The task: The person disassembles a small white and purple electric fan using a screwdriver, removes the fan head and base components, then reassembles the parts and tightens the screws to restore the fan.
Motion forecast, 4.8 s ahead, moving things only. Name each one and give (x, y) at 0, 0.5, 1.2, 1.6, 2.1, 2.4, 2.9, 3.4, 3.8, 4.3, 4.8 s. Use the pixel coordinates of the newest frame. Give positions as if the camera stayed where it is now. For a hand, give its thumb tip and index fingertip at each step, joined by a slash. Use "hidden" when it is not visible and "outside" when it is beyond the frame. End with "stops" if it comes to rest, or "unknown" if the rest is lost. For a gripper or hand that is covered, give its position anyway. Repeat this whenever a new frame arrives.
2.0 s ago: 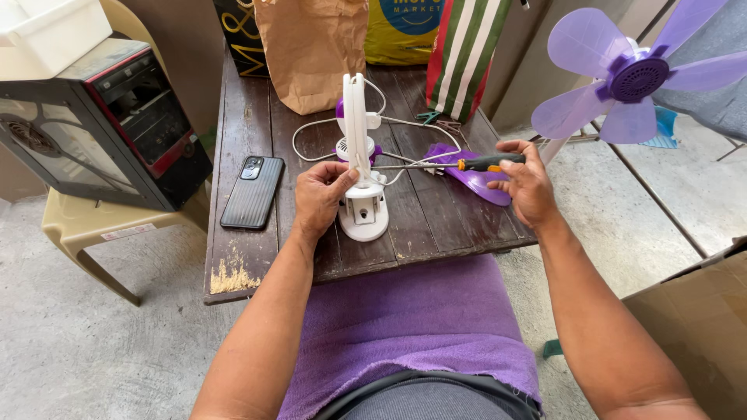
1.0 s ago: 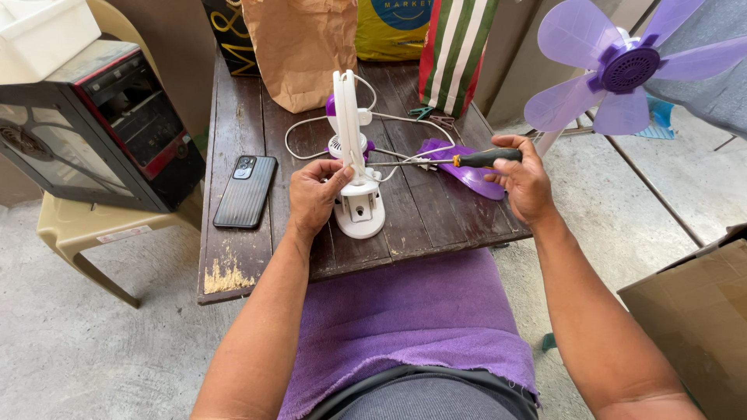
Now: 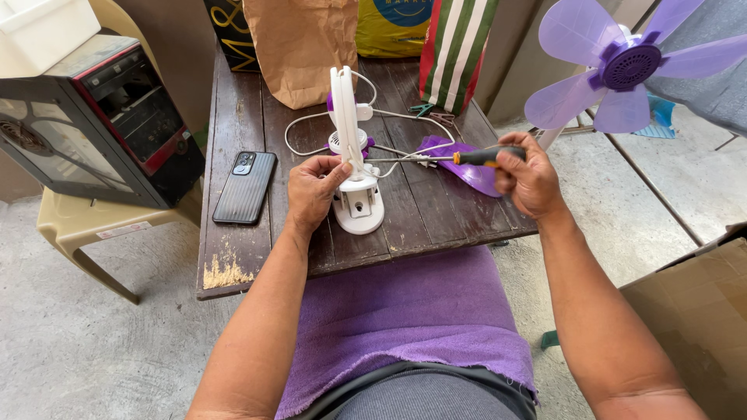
orange and black screwdriver: (458, 157) (463, 162) (463, 159) (464, 157) (652, 140) (600, 133) (526, 122) (466, 114) (429, 93) (404, 94) (399, 85)
white fan stand with clip base: (353, 168) (355, 168) (355, 168) (355, 167) (354, 168) (353, 167) (355, 167) (355, 162) (354, 155) (333, 149) (338, 148)
left hand: (349, 167)/(347, 164) (349, 166)/(347, 163) (350, 166)/(348, 164) (350, 166)/(348, 163) (349, 165)/(348, 163) (348, 165)/(348, 163) (349, 168)/(347, 167) (342, 158)/(340, 152) (366, 127)/(348, 100) (336, 135)/(355, 113) (336, 148)/(362, 125)
right hand: (512, 143)/(500, 154) (514, 149)/(508, 148) (509, 149)/(510, 144) (504, 147)/(504, 144) (640, 146)/(625, 148) (644, 217)/(618, 241) (584, 218)/(544, 245) (521, 143)/(518, 143) (455, 161)/(467, 154) (410, 180)/(421, 164) (376, 155)/(386, 130)

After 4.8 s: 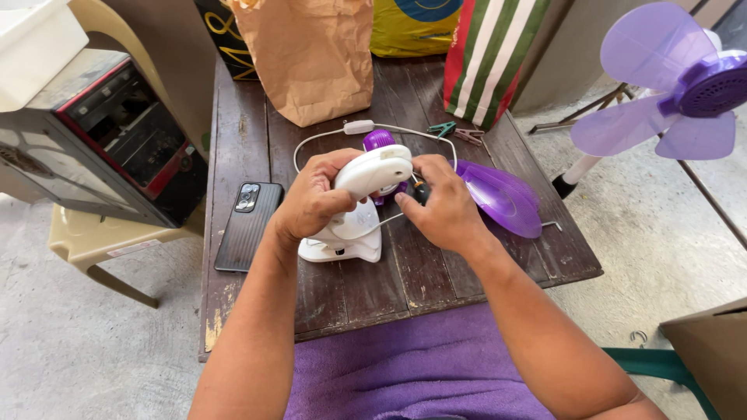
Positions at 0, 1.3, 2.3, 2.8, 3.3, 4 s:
white fan stand with clip base: (350, 201) (360, 206) (368, 206) (394, 192) (384, 200) (366, 235)
purple and white fan motor head: (381, 149) (368, 148) (414, 140) (487, 124) (470, 129) (405, 171)
left hand: (348, 202)/(379, 170) (376, 211)/(359, 157) (383, 183)/(357, 127) (435, 190)/(419, 143) (427, 201)/(421, 160) (369, 258)/(389, 213)
right hand: (396, 199)/(408, 167) (373, 188)/(386, 144) (416, 167)/(441, 115) (489, 146)/(524, 102) (482, 138)/(507, 128) (407, 199)/(435, 146)

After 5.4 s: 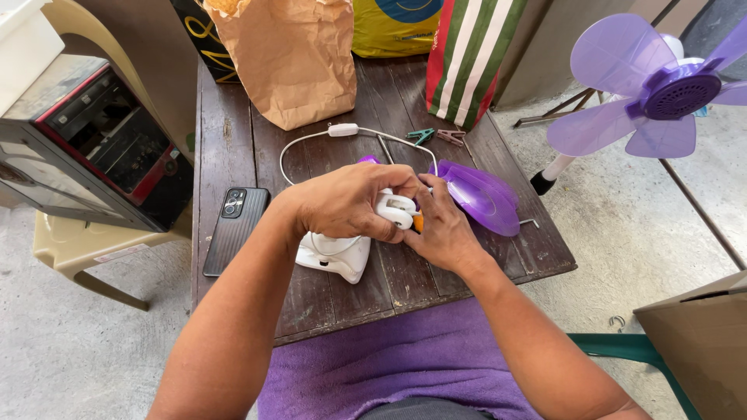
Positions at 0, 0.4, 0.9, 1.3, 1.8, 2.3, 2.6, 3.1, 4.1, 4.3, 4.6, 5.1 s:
orange and black screwdriver: (418, 220) (425, 186) (509, 171) (497, 180) (484, 177) (476, 166) (476, 165) (515, 178) (535, 161) (486, 158) (458, 151) (490, 134)
white fan stand with clip base: (356, 237) (332, 210) (327, 202) (329, 202) (329, 202) (327, 198) (326, 198) (322, 195) (323, 195) (340, 190) (357, 189) (354, 185)
left hand: (396, 239)/(405, 204) (375, 154)/(353, 130) (374, 141)/(349, 123) (374, 142)/(349, 122) (377, 135)/(350, 124) (369, 129)/(339, 118) (363, 126)/(333, 113) (362, 129)/(333, 114) (371, 135)/(348, 117) (384, 147)/(376, 114) (367, 199)/(394, 164) (401, 194)/(374, 163)
right hand: (402, 233)/(413, 178) (429, 205)/(441, 174) (565, 199)/(594, 192) (537, 216)/(574, 213) (528, 213)/(562, 209) (527, 215)/(542, 196) (516, 192)/(528, 162) (494, 196)/(512, 167) (513, 194)/(527, 169) (472, 186)/(486, 162) (460, 178)/(461, 157) (500, 146)/(496, 126)

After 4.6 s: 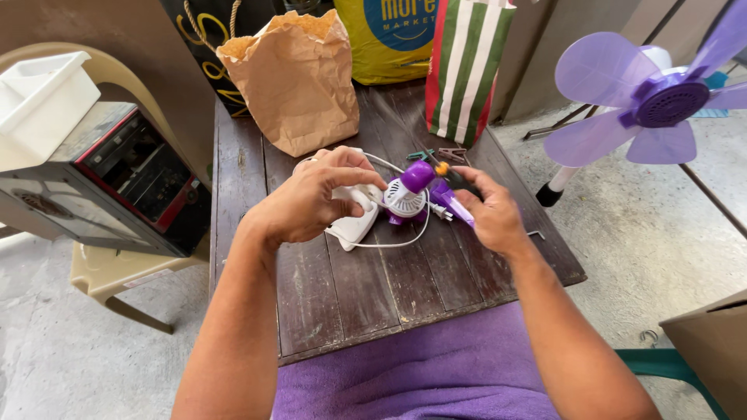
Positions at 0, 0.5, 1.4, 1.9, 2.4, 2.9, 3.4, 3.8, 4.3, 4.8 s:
orange and black screwdriver: (444, 170) (470, 155) (459, 150) (465, 165) (423, 149) (397, 165) (382, 160) stops
white fan stand with clip base: (350, 210) (347, 207) (348, 203) (355, 206) (355, 198) (357, 198) (354, 200) (351, 200) (352, 199) (339, 199)
purple and white fan motor head: (409, 192) (409, 192) (409, 192) (409, 192) (409, 192) (409, 192) (395, 211) (413, 218) (367, 235) (304, 289)
left hand: (360, 219)/(384, 185) (393, 213)/(365, 185) (384, 207)/(366, 193) (384, 215)/(383, 175) (382, 218)/(377, 188) (383, 216)/(367, 207) (380, 214)/(362, 205) (371, 203)/(362, 203) (373, 206)/(361, 202) (366, 204)/(360, 202)
right hand: (457, 194)/(456, 174) (491, 162)/(485, 144) (488, 150)/(475, 138) (486, 172)/(480, 155) (448, 168)/(446, 148) (439, 187)/(421, 161) (406, 222)/(404, 183) (442, 211)/(442, 180) (425, 204)/(445, 158) (401, 233)/(434, 184)

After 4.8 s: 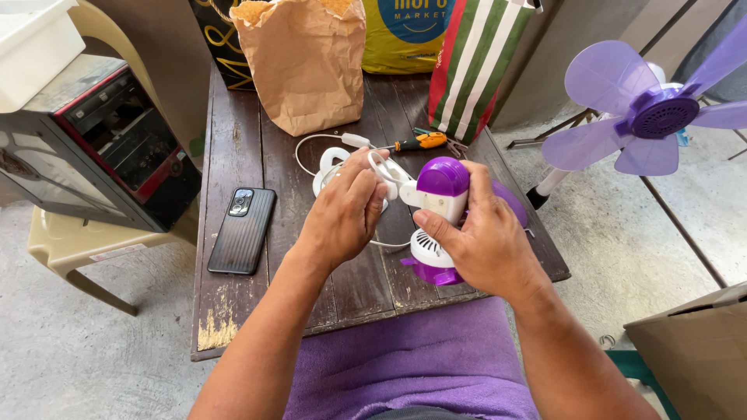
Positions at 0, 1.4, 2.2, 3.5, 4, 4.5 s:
white fan stand with clip base: (356, 177) (336, 177) (339, 177) (334, 193) (336, 191) (337, 229)
purple and white fan motor head: (440, 216) (412, 195) (410, 195) (422, 189) (425, 193) (431, 196)
left hand: (383, 185)/(376, 183) (386, 176)/(374, 178) (392, 180)/(381, 183) (411, 192)/(395, 189) (410, 197)/(391, 158) (417, 212)/(401, 170)
right hand: (419, 215)/(452, 170) (398, 194)/(432, 160) (400, 200)/(431, 163) (417, 199)/(435, 162) (421, 204)/(433, 162) (426, 206)/(430, 165)

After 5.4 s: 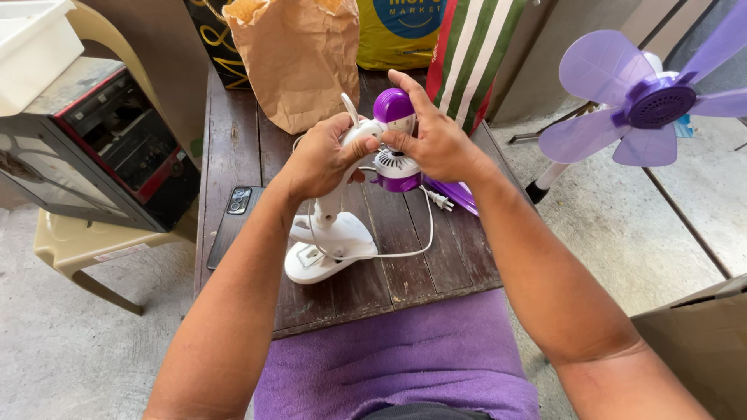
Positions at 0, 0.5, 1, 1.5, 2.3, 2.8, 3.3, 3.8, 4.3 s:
white fan stand with clip base: (330, 204) (356, 208) (350, 197) (356, 196) (365, 193) (360, 205) (359, 210) (359, 201) (365, 204)
purple and white fan motor head: (396, 138) (385, 130) (384, 129) (394, 120) (398, 118) (390, 115) (387, 115) (393, 128) (401, 124)
left hand: (378, 141)/(371, 133) (387, 151)/(363, 127) (378, 151)/(364, 129) (379, 138)/(379, 127) (401, 163)/(383, 129) (391, 156)/(386, 116) (389, 159)/(381, 121) (379, 144)/(381, 115) (389, 151)/(393, 130)
right hand: (382, 136)/(395, 76) (394, 155)/(381, 150) (389, 151)/(386, 148) (399, 155)/(396, 144) (399, 149)/(396, 147) (390, 154)/(396, 151) (394, 141)/(397, 149) (397, 144)/(395, 144) (403, 143)/(415, 106)

